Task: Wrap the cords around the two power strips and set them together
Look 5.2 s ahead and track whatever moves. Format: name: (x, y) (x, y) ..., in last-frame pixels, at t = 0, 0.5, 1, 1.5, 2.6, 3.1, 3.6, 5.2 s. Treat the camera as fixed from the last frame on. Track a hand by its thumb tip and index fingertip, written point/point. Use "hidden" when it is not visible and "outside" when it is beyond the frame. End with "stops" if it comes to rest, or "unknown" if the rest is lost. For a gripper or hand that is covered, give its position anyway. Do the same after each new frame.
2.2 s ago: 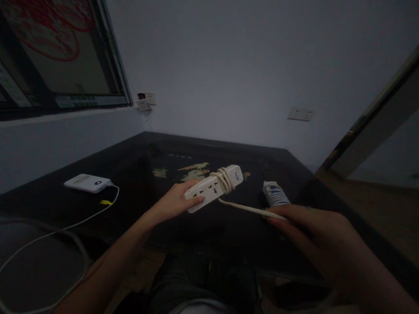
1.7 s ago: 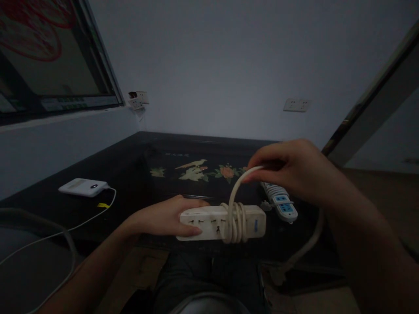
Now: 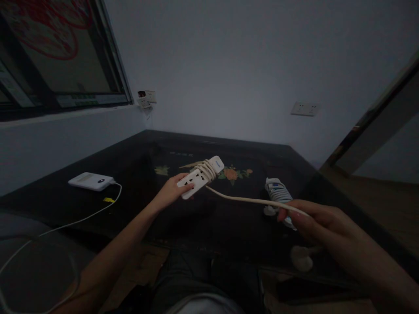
white Philips power strip with cord: (201, 176) (227, 221) (254, 254) (222, 187) (200, 169) (207, 174) (222, 198) (231, 197)
left hand: (195, 184)/(194, 178) (214, 229)/(219, 218) (213, 256)/(229, 230) (191, 224)/(196, 185) (193, 185)/(185, 168) (201, 187)/(194, 171) (214, 207)/(208, 198) (212, 216)/(215, 193)
right hand: (286, 212)/(277, 221) (252, 171)/(255, 180) (236, 187)/(247, 196) unknown

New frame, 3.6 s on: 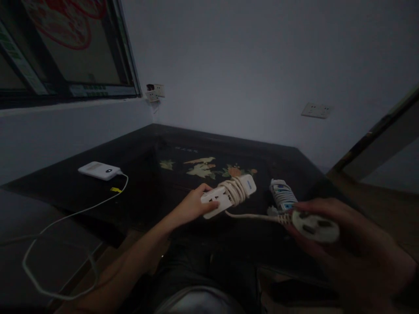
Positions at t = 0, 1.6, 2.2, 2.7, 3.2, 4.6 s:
white Philips power strip with cord: (228, 194) (237, 195) (226, 191) (242, 213) (244, 223) (239, 195)
left hand: (218, 203)/(213, 194) (218, 212)/(220, 190) (217, 201)/(215, 191) (227, 225)/(222, 200) (225, 235)/(231, 227) (228, 214)/(231, 208)
right hand: (287, 215)/(292, 201) (237, 213)/(230, 214) (227, 217)/(223, 218) (237, 215)/(229, 206) unknown

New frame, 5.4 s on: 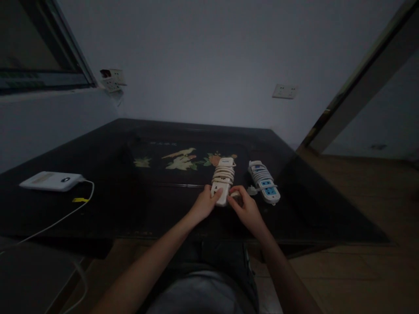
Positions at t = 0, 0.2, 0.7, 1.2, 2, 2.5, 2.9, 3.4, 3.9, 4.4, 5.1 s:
white Philips power strip with cord: (223, 180) (228, 182) (232, 176) (236, 173) (240, 173) (238, 173) (238, 172) (239, 173) (239, 172) (239, 173) (234, 174)
left hand: (222, 188)/(217, 191) (227, 186)/(220, 183) (234, 183)/(224, 171) (243, 180)/(231, 166) (244, 181)/(236, 167) (240, 176)/(232, 162) (242, 177)/(235, 162) (234, 173)/(240, 162) (232, 179)/(231, 178) (230, 168)/(234, 175) (234, 168)/(237, 174)
right hand: (228, 196)/(229, 193) (230, 198)/(234, 192) (238, 187)/(239, 183) (250, 179)/(246, 178) (280, 178)/(277, 175) (275, 182)/(273, 177) (250, 181)/(249, 175) (247, 178)/(248, 178) (247, 178)/(247, 178) (245, 184)/(245, 179) (240, 189)/(239, 184)

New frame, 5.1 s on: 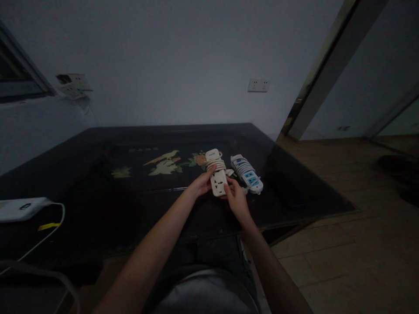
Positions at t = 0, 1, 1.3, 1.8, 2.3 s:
left hand: (217, 166)/(220, 170) (215, 167)/(220, 169) (218, 168)/(222, 170) (219, 168)/(222, 170) (223, 172)/(225, 171)
right hand: (224, 186)/(223, 180) (236, 173)/(233, 174) (228, 171)/(229, 177) (234, 172)/(233, 173) (225, 179)/(229, 177)

